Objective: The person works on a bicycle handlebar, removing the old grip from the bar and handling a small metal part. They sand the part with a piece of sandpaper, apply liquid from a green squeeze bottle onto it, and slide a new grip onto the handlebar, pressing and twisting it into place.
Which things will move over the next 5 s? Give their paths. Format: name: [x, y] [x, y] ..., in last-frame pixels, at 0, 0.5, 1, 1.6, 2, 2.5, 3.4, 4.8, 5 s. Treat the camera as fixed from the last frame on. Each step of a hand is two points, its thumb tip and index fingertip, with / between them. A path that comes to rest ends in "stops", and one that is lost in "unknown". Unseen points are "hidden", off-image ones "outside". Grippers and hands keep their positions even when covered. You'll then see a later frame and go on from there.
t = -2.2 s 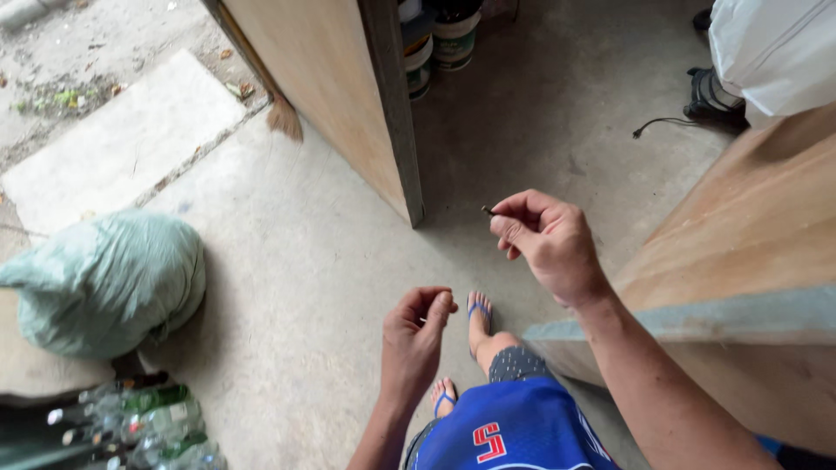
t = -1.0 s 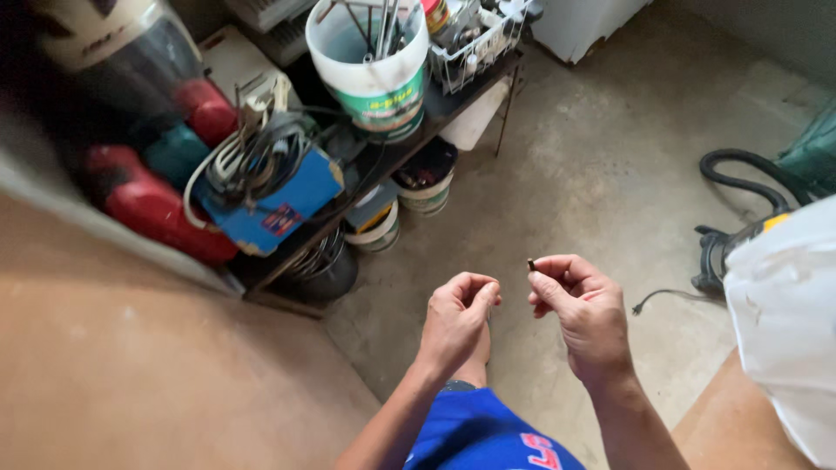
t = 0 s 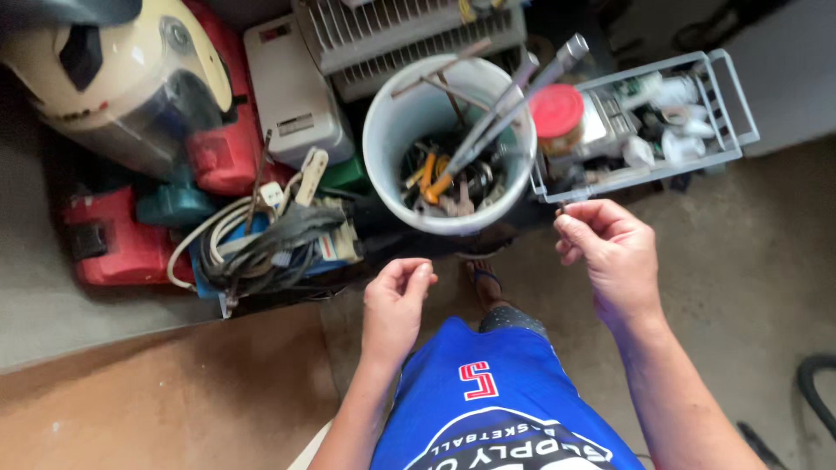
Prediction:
small dark metal bolt: [560, 210] [571, 66] [553, 73] [656, 259] outside outside outside outside outside
left hand: [428, 264]/[431, 261] [438, 182]/[437, 185] [483, 178]/[478, 182] [627, 267]/[628, 268] [806, 281]/[792, 280] outside outside outside outside
right hand: [563, 219]/[562, 213] [570, 77]/[574, 73] [557, 82]/[560, 78] [664, 273]/[664, 267] outside outside outside outside outside

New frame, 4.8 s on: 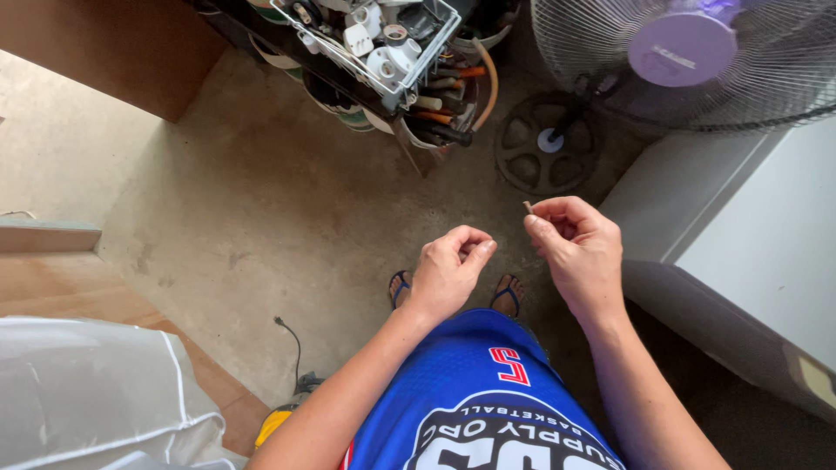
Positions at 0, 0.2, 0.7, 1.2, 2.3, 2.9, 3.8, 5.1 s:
small dark metal bolt: [528, 208] [424, 212] [306, 219] hidden hidden hidden hidden hidden
bundle of black and maroon dotted rags: hidden [333, 84] [333, 84] [333, 84] [333, 84] [373, 92] [382, 99] [339, 81]
left hand: [491, 243]/[488, 241] [410, 230]/[414, 233] [298, 218]/[307, 218] [210, 201]/[219, 204] [231, 117]/[234, 121] [247, 158]/[250, 160] [261, 145]/[265, 146] [283, 155]/[286, 157]
right hand: [529, 218]/[531, 212] [427, 224]/[431, 218] [302, 228]/[311, 222] [242, 201]/[251, 197] [308, 98]/[327, 73] [370, 79]/[381, 70] [380, 82]/[386, 84] [330, 75]/[338, 57]

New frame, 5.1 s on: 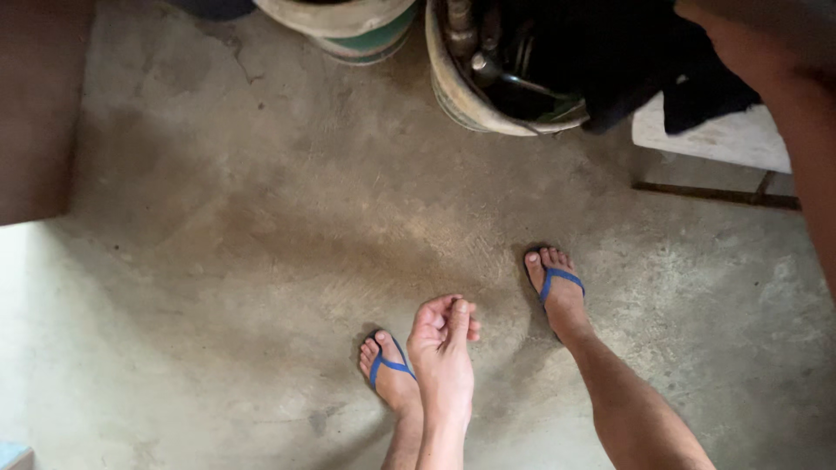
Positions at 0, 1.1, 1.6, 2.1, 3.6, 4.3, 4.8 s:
bundle of black and maroon dotted rags: [660, 63] [440, 78] [416, 31] [433, 31] [450, 58] [409, 82] [412, 59]
left hand: [461, 303]/[462, 299] [401, 209]/[424, 177] [302, 87]/[312, 49] [353, 86]/[358, 100] [364, 112]/[365, 121] [333, 118]/[334, 111] [332, 117]/[329, 108]
right hand: [654, 51]/outside [432, 112]/[512, 10] outside [371, 34]/outside [416, 79]/[457, 34] [381, 80]/[443, 21] [348, 106]/outside

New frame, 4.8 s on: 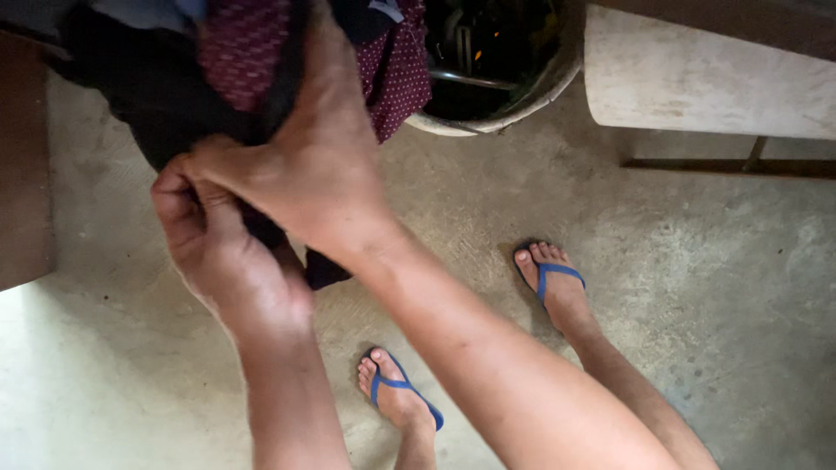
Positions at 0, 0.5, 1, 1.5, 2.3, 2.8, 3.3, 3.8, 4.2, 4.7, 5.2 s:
bundle of black and maroon dotted rags: [242, 91] [277, 84] [309, 83] [320, 81] [419, 84] [419, 84] [419, 84] [419, 84] [419, 84] [419, 84] hidden
left hand: [200, 163]/[203, 151] [223, 164]/[223, 166] [241, 162]/[242, 162] [220, 177]/[231, 176] [491, 192]/[462, 173] [406, 330]/[412, 312] unknown
right hand: [202, 152]/outside [247, 136]/outside [261, 144]/[371, 11] [249, 155]/[369, 7] [486, 53]/[493, 47] [512, 265]/[516, 244] unknown

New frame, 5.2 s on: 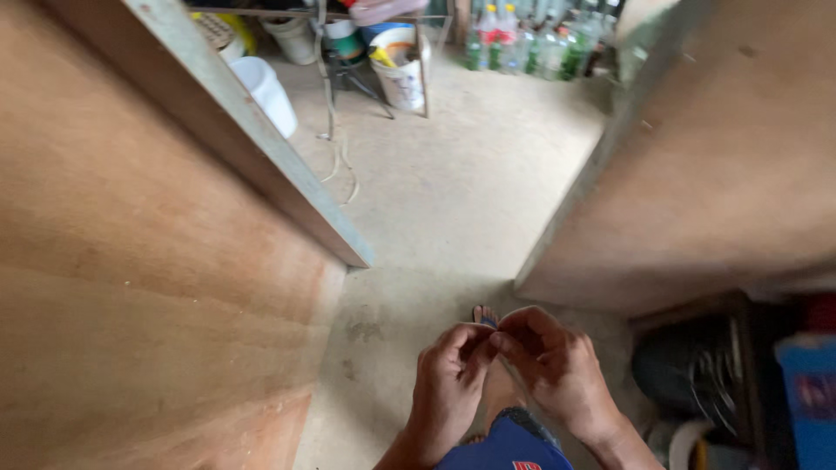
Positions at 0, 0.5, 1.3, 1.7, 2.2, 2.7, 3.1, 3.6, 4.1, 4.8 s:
left hand: [493, 340]/[494, 338] [426, 132]/[420, 131] outside outside outside outside outside outside outside outside
right hand: [503, 339]/[506, 326] [431, 127]/[438, 136] outside outside outside outside outside outside outside outside

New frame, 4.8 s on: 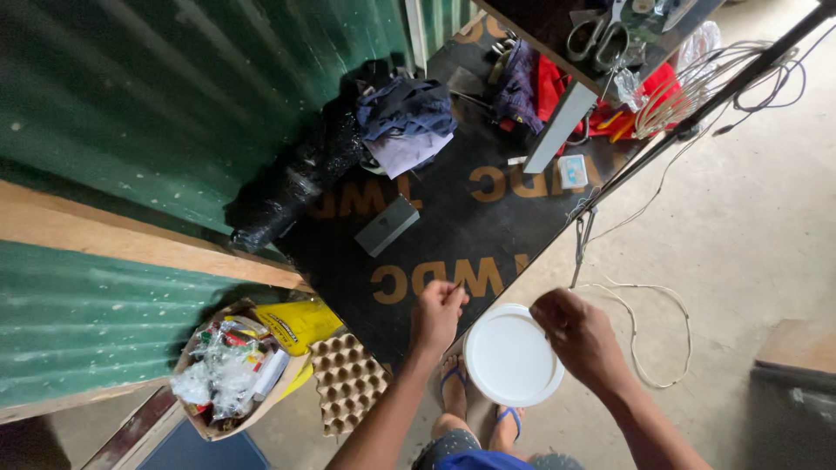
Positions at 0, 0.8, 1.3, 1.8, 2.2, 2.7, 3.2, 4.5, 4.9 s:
small dark metal bolt: [461, 285] [428, 174] [408, 223] [427, 228] [444, 233] outside outside hidden outside
flat metal scraper: [468, 85] [468, 85] [468, 85] [479, 62] [506, 228] outside outside outside hidden
thin metal tool with red and black handle: [478, 103] [469, 96] [472, 95] [473, 138] [473, 138] [473, 138] hidden hidden hidden
left hand: [464, 288]/[461, 293] [425, 177]/[428, 182] [407, 221]/[409, 222] [408, 248]/[409, 248] [444, 237]/[448, 239] outside outside outside outside
right hand: [536, 311]/[541, 312] [478, 118]/[486, 117] [479, 110]/[493, 88] [483, 84]/[494, 73] [503, 253]/[504, 251] outside outside outside unknown

